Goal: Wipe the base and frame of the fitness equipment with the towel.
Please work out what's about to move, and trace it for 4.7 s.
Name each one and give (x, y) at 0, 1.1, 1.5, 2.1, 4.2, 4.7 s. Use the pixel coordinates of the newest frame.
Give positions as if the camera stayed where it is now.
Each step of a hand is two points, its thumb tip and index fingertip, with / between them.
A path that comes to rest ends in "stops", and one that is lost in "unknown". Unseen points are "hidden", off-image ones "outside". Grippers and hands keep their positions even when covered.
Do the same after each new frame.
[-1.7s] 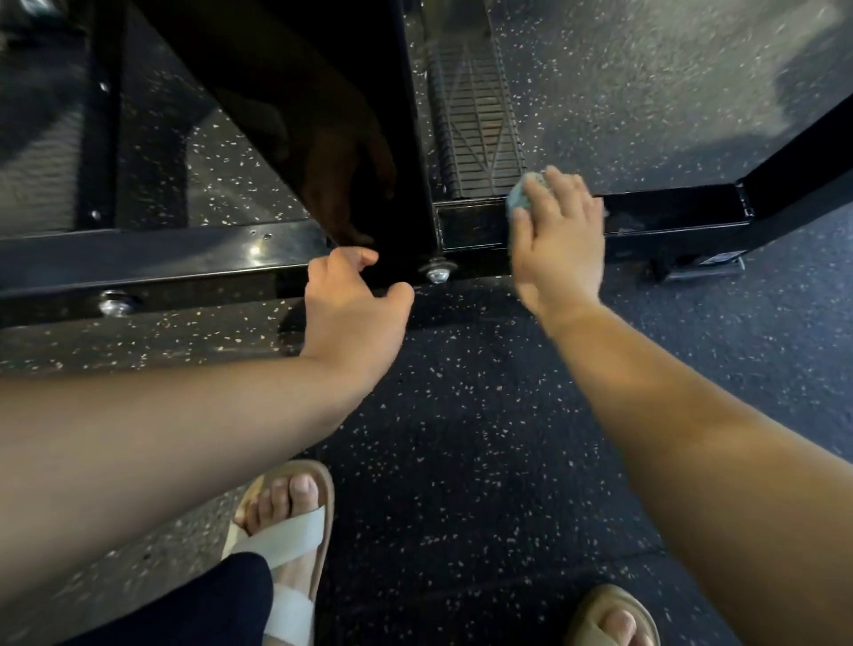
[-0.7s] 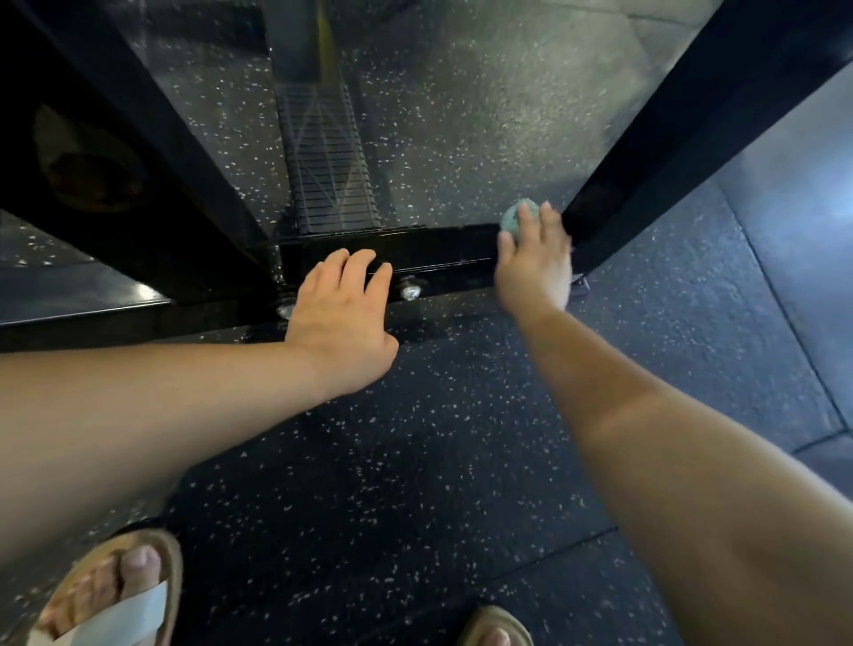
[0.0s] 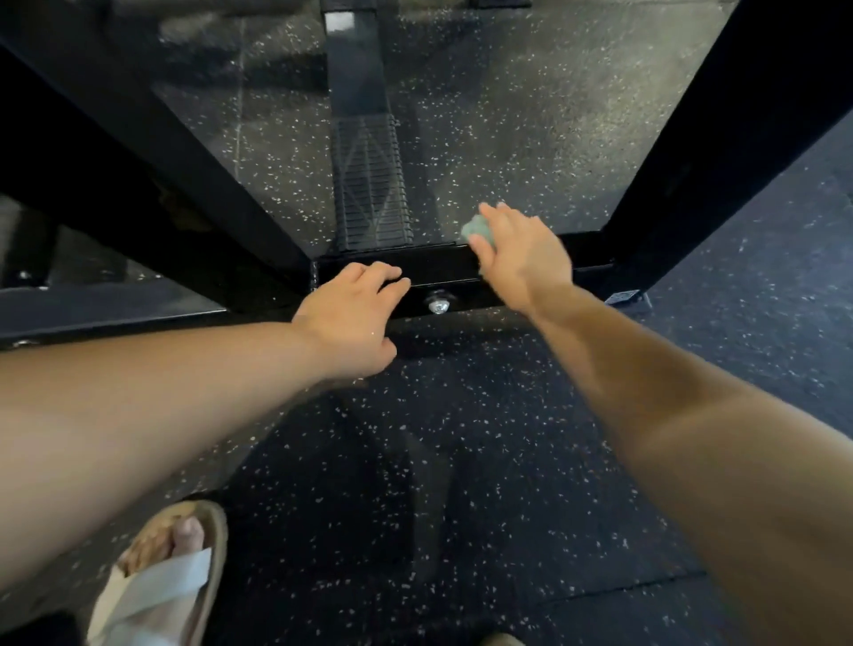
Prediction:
teal towel: (477, 230) (348, 256) (332, 252) (277, 258) hidden hidden
left hand: (398, 331)/(411, 264) (263, 328)/(264, 301) (248, 299)/(196, 272) (163, 269)/(118, 187) unknown
right hand: (479, 230)/(489, 200) (369, 272)/(356, 242) (325, 291)/(329, 262) (293, 220)/(277, 220) unknown

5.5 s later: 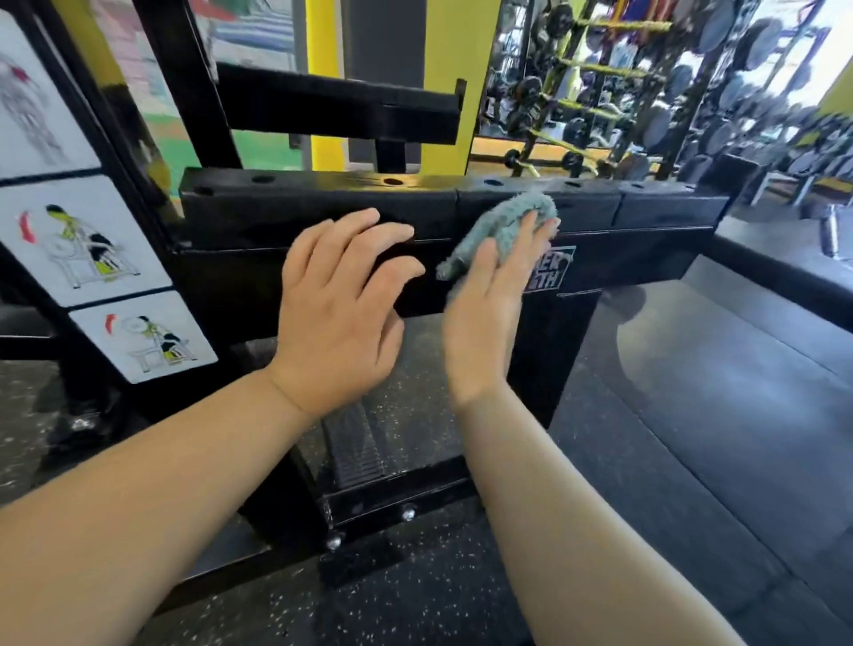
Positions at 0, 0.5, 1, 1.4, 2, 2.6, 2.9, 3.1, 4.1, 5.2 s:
teal towel: (498, 226) (542, 200) (621, 183) (663, 185) (654, 178) (662, 176) (610, 182) (664, 182) (702, 185) (371, 185)
left hand: (381, 298)/(402, 262) (441, 266)/(452, 232) (509, 221)/(495, 214) (546, 195)/(535, 170) (601, 198)/(566, 181) (618, 207)/(589, 178) (622, 211)/(582, 184) (645, 220)/(585, 191) (659, 231)/(586, 191) (162, 156)/(150, 122)
right hand: (499, 243)/(544, 217) (513, 227)/(548, 184) (634, 187)/(635, 167) (695, 202)/(672, 178) (687, 192)/(659, 174) (693, 189)/(659, 176) (644, 198)/(603, 177) (704, 198)/(660, 185) (740, 185)/(700, 181) (404, 204)/(372, 172)

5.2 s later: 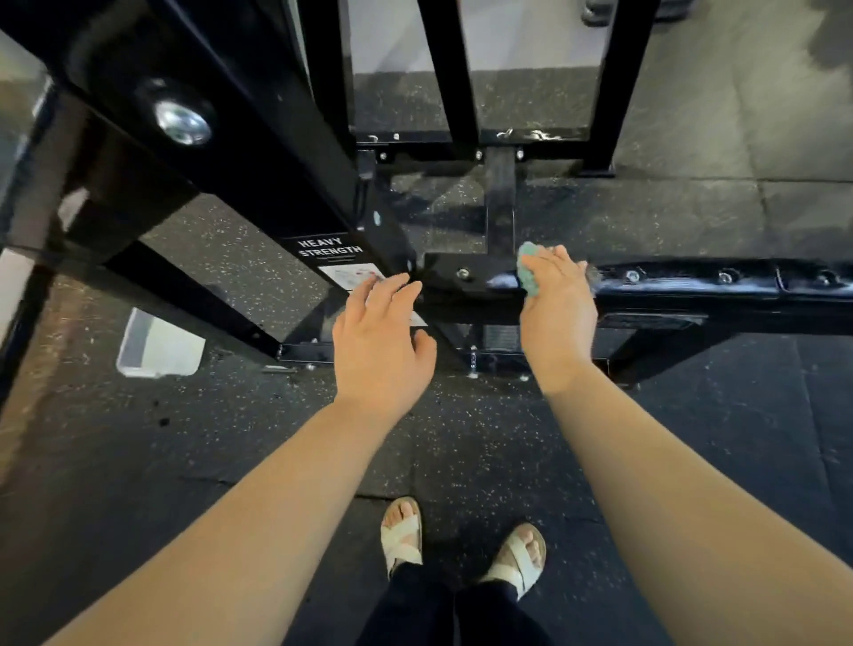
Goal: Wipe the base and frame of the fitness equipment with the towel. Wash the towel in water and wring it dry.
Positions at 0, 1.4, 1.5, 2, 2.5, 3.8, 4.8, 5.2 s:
teal towel: (529, 266) (229, 53) outside hidden outside outside (159, 337) (168, 338)
left hand: (418, 325)/(411, 278) outside outside unknown
right hand: (545, 292)/(535, 250) outside/(244, 28) outside unknown

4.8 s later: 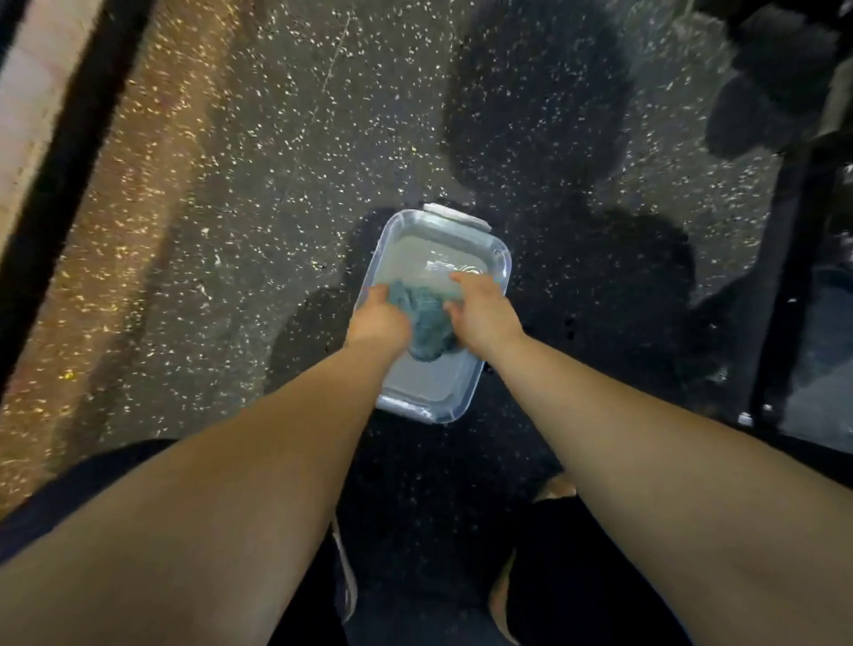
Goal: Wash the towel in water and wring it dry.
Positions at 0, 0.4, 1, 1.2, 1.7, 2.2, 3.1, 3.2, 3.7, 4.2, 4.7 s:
teal towel: (425, 321) (426, 318) (414, 307) (413, 306) (422, 299) (410, 278) (452, 284) (453, 285) (443, 275) (424, 296) (421, 336)
left hand: (388, 311)/(383, 292) (419, 296)/(430, 301) (402, 294)/(420, 304) (408, 275)/(425, 294) (425, 290)/(432, 305) (409, 264)/(422, 287) (446, 308)/(440, 254) (457, 303)/(463, 231) (422, 294)/(428, 275) (458, 316)/(464, 310) (436, 348)/(434, 340)
right hand: (446, 301)/(447, 275) (412, 288)/(420, 275) (420, 280)/(433, 264) (412, 281)/(416, 273) (429, 272)/(442, 262) (390, 269)/(399, 297) (471, 310)/(457, 261) (457, 331)/(443, 273) (444, 279)/(432, 259) (406, 255)/(396, 271) (434, 315)/(425, 298)

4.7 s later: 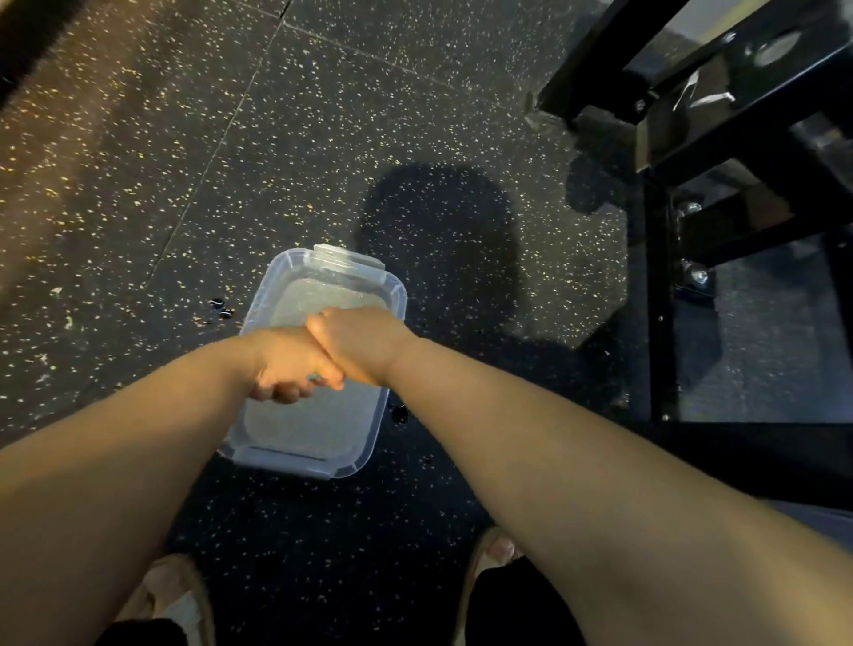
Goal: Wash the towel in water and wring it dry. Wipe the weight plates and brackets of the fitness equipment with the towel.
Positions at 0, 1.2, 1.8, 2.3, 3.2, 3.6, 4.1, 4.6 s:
teal towel: (316, 377) (330, 278) outside hidden outside outside outside (731, 113)
left hand: (334, 390)/(330, 379) (335, 322)/(316, 288) outside unknown
right hand: (329, 352)/(319, 336) (311, 271)/(325, 251) outside unknown

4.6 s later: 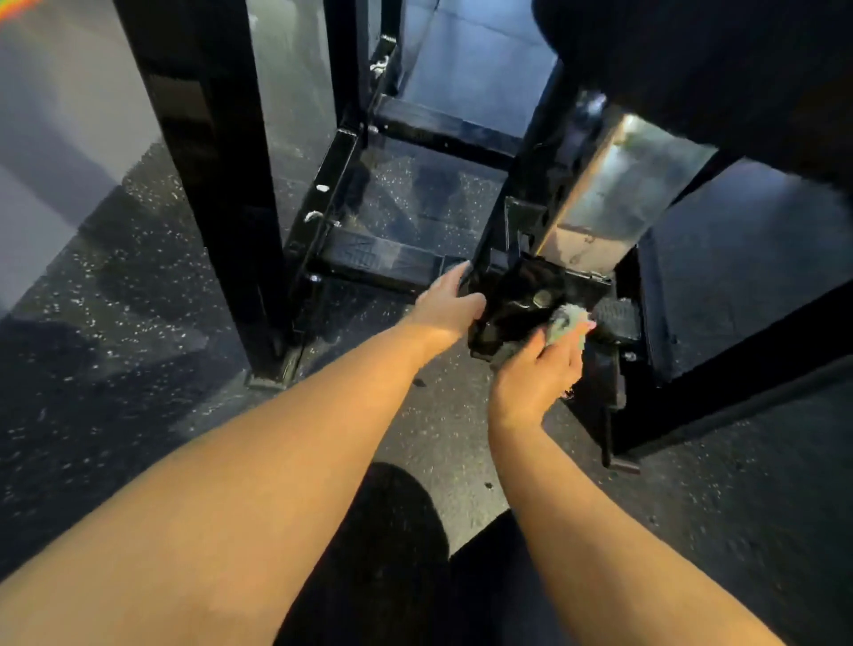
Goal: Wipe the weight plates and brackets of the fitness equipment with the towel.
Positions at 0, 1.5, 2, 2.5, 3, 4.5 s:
teal towel: (560, 328) (517, 354) (545, 327) (518, 315) (503, 331) (480, 363)
left hand: (491, 307)/(474, 265) (488, 277)/(478, 255) (458, 274)/(461, 262) (471, 271)/(477, 269) (470, 272)/(475, 267) (442, 296)/(452, 288)
right hand: (542, 331)/(578, 320) (536, 361)/(523, 333) (554, 341)/(547, 317) (537, 324)/(524, 295) (518, 333)/(508, 311) (478, 364)/(471, 356)

